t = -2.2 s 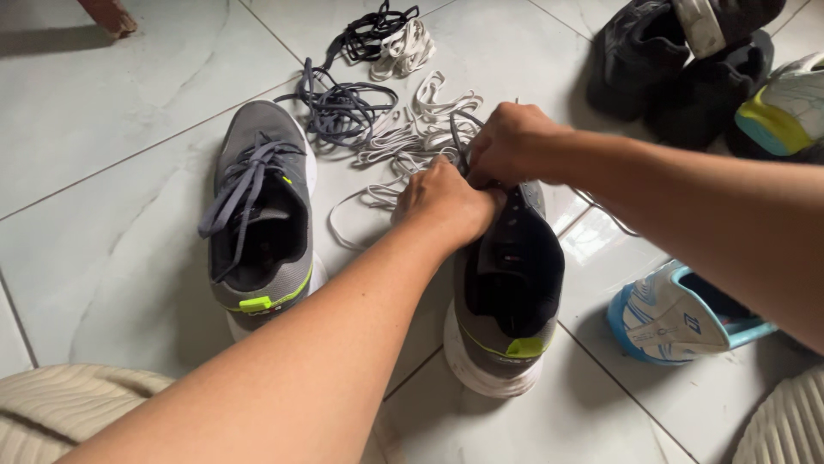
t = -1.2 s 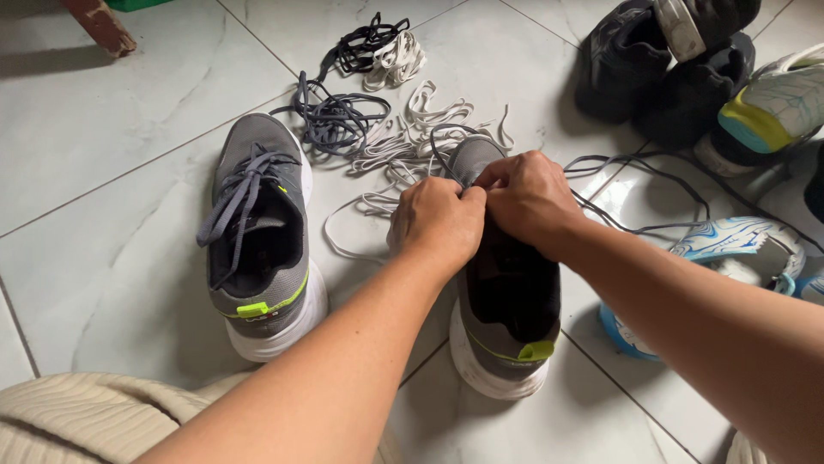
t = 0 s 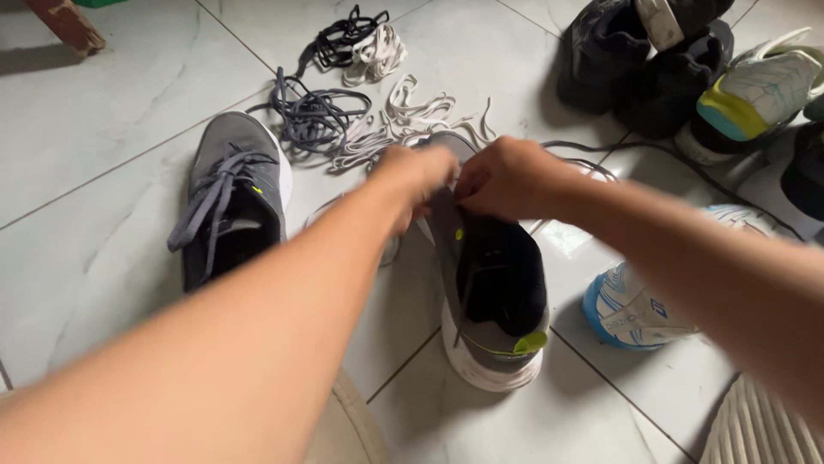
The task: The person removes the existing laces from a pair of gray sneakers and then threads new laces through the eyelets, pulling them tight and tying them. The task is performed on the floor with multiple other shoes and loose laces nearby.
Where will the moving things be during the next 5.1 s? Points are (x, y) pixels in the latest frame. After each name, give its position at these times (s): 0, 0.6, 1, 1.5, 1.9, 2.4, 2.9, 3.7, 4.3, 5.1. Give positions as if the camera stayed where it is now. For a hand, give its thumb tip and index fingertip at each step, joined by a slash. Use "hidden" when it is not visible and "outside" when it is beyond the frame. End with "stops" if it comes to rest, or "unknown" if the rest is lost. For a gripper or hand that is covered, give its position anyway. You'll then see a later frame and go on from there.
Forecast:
gray sneaker with neon green heel tab: (487, 264) (475, 268) (475, 265) (468, 230) (482, 213) (465, 211) (456, 205) (442, 203) (435, 245) (431, 239)
dark gray shoelace: (573, 152) (573, 163) (461, 182) (515, 164) (463, 123) (466, 187) (464, 198) (496, 167) (475, 93) (558, 97)
left hand: (451, 174)/(439, 178) (475, 205)/(468, 173) (437, 208)/(382, 181) (431, 198)/(398, 140) (442, 165)/(404, 108) (414, 167)/(395, 120) (407, 167)/(391, 121) (399, 164)/(383, 117) (444, 148)/(405, 87) outside
right hand: (464, 206)/(462, 193) (467, 198)/(469, 198) (477, 182)/(479, 184) (544, 160)/(539, 163) (471, 157)/(469, 142) (488, 223)/(507, 225) (497, 249)/(506, 241) (497, 144)/(498, 152) (529, 37)/(520, 48) outside

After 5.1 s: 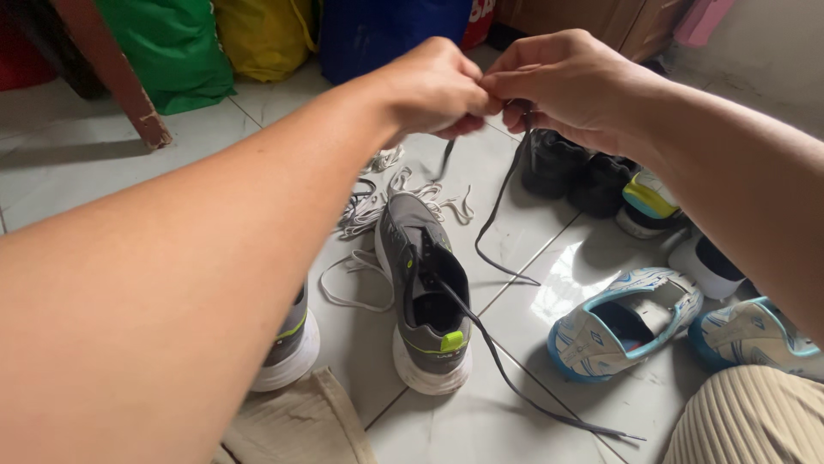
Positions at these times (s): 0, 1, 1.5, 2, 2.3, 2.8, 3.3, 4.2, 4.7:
gray sneaker with neon green heel tab: (425, 286) (425, 286) (432, 298) (435, 297) (437, 296) (434, 296) (434, 301) (434, 306) (433, 292)
dark gray shoelace: (509, 180) (470, 176) (456, 191) (446, 193) (461, 195) (457, 198) (465, 204) (445, 245) (426, 223)
left hand: (488, 109)/(488, 113) (349, 121)/(329, 99) (427, 246)/(415, 226) (429, 242)/(422, 230) (430, 243)/(428, 235) (435, 245)/(431, 238) (431, 251)/(436, 244) (425, 249)/(425, 251) (346, 187)/(361, 190)
right hand: (489, 87)/(488, 92) (509, 227)/(502, 229) (450, 209)/(450, 208) (438, 205)/(435, 207) (445, 216)/(442, 216) (443, 230)/(449, 222) (445, 229)/(454, 230) (451, 254)/(453, 235) (455, 250)/(465, 240)

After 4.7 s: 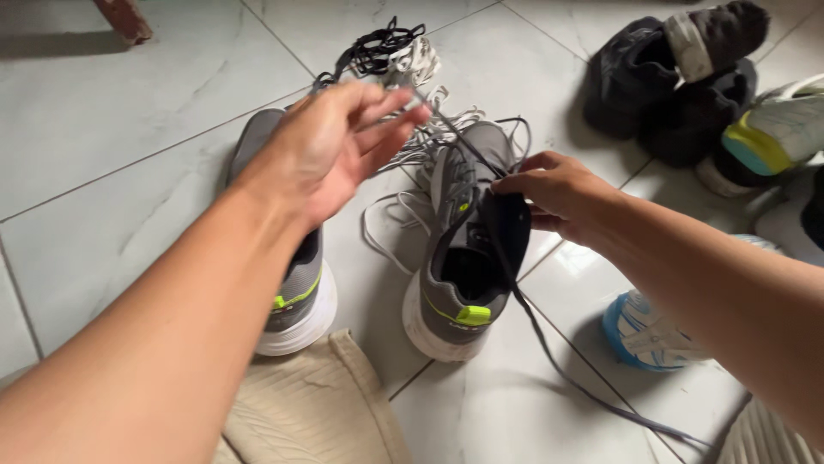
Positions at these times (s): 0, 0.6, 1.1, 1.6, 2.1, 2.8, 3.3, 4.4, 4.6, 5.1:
gray sneaker with neon green heel tab: (469, 238) (463, 228) (463, 228) (463, 228) (463, 228) (463, 228) (457, 224) (457, 250) (469, 246) (491, 258)
dark gray shoelace: (476, 155) (511, 112) (536, 121) (581, 1) (596, 16) (491, 36) (377, 202) (471, 142) (465, 160) (469, 115)
left hand: (371, 96)/(392, 103) (394, 49)/(401, 64) (560, 11)/(571, 1) outside outside outside (449, 22)/(458, 34) (432, 205)/(431, 190) (437, 210)/(436, 192) (486, 197)/(468, 186)
right hand: (498, 188)/(509, 175) (530, 226)/(530, 236) (578, 213)/(574, 212) unknown

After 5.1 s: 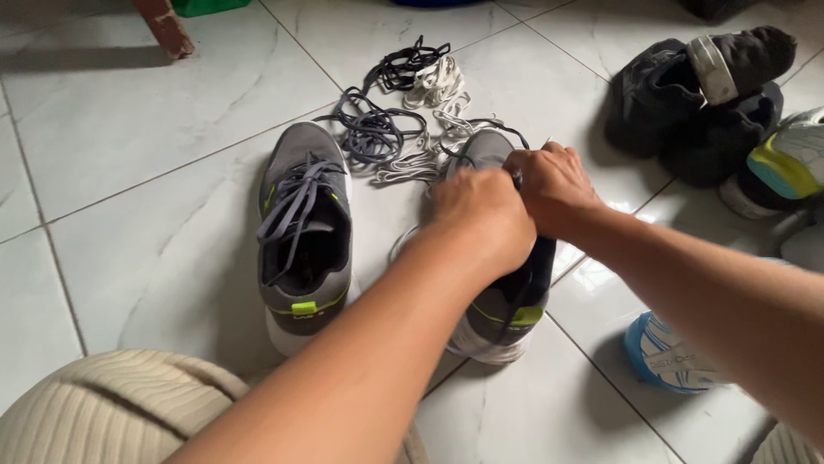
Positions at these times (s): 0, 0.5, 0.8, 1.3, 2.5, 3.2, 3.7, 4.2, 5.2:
gray sneaker with neon green heel tab: (512, 273) (506, 242) (515, 231) (524, 231) (535, 194) (548, 210) (508, 231) (507, 227) (522, 229)
dark gray shoelace: (496, 135) (496, 258) (482, 256) (492, 258) (523, 134) (518, 66) (500, 229) (470, 285) (526, 241)
left hand: (511, 214)/(494, 203) (490, 176)/(480, 171) (513, 165)/(476, 170) (503, 189)/(500, 187) (520, 181)/(496, 179) (538, 181)/(505, 177) (496, 175)/(466, 184) (495, 187)/(465, 185) (482, 195)/(469, 197)
right hand: (501, 196)/(505, 168) (539, 204)/(526, 198) (523, 211)/(531, 203) (530, 185)/(527, 185) (581, 78)/(572, 99) (557, 47)/(559, 44) (541, 230)/(531, 209) (506, 198)/(521, 193) (560, 272)/(557, 272)

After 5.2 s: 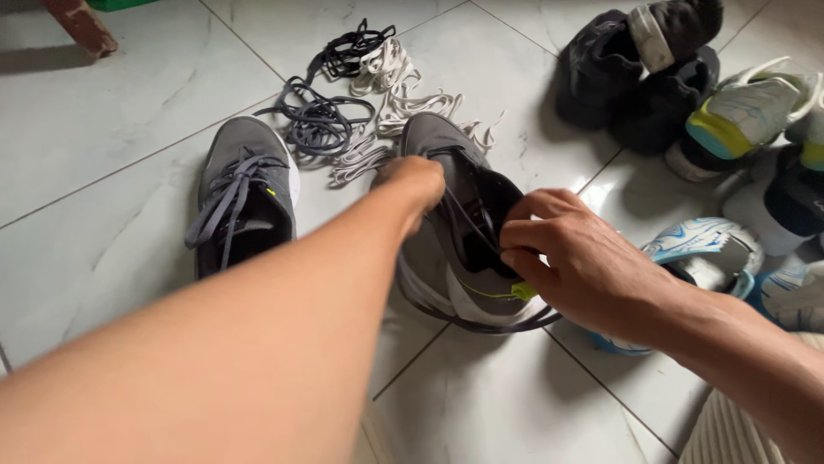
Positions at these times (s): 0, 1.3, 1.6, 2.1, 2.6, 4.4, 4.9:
gray sneaker with neon green heel tab: (470, 219) (473, 217) (473, 217) (473, 217) (473, 217) (441, 248) (454, 242)
dark gray shoelace: (474, 232) outside outside outside outside hidden (343, 251)

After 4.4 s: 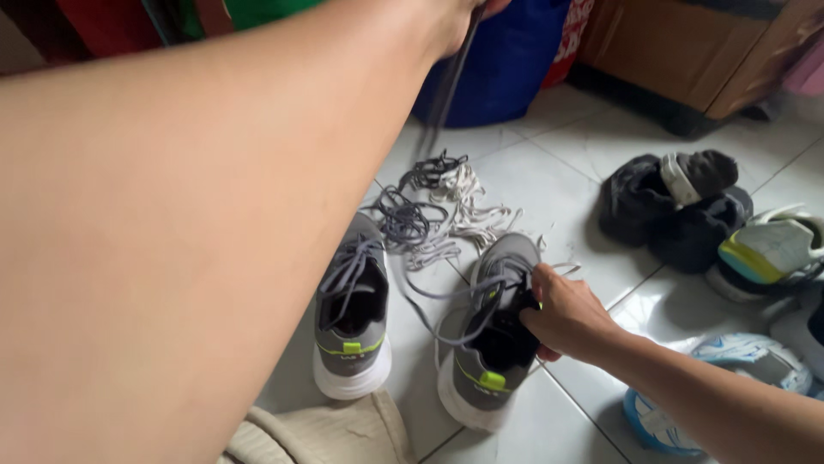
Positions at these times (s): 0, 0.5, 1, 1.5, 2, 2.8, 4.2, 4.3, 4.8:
gray sneaker with neon green heel tab: (489, 329) (499, 327) (499, 331) (502, 338) (506, 344) (517, 352) (519, 277) stops
dark gray shoelace: hidden (413, 322) (396, 293) (461, 338) (469, 338) (498, 347) (548, 80) (560, 25) outside
right hand: (532, 314)/(533, 298) (536, 310)/(542, 300) (535, 255)/(531, 262) (508, 264)/(502, 260) (513, 256)/(513, 250) (527, 311)/(546, 295) outside outside outside

